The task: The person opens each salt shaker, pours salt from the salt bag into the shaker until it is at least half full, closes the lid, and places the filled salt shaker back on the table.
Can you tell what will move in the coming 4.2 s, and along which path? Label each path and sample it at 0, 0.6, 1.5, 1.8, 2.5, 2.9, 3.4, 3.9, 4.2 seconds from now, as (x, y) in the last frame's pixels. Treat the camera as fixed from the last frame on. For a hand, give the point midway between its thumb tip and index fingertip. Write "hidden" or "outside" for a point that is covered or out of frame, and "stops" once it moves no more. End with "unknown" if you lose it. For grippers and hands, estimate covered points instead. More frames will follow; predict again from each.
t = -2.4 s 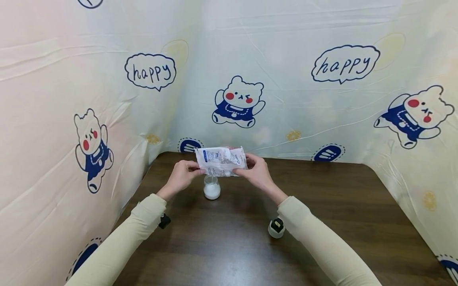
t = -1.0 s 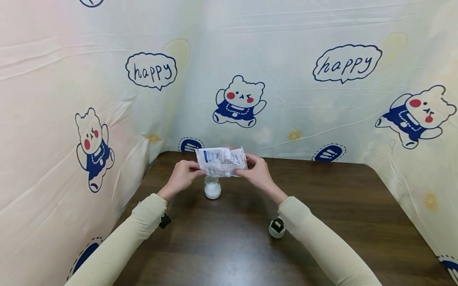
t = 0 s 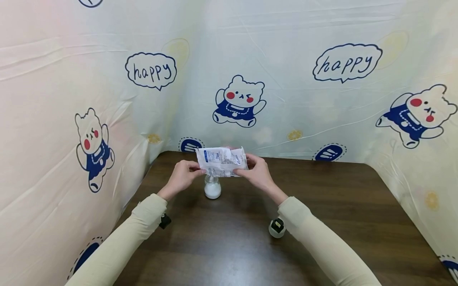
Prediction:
white salt bag with blue print: (222, 162) (223, 163) (228, 165) (230, 167) (233, 170) (233, 172) (234, 176) stops
left hand: (198, 171) (198, 171) (200, 167) (201, 166) (204, 164) (206, 162) (210, 161) (212, 161) (215, 160)
right hand: (229, 163) (229, 165) (232, 171) (232, 174) (231, 181) (229, 185) (229, 189) stops

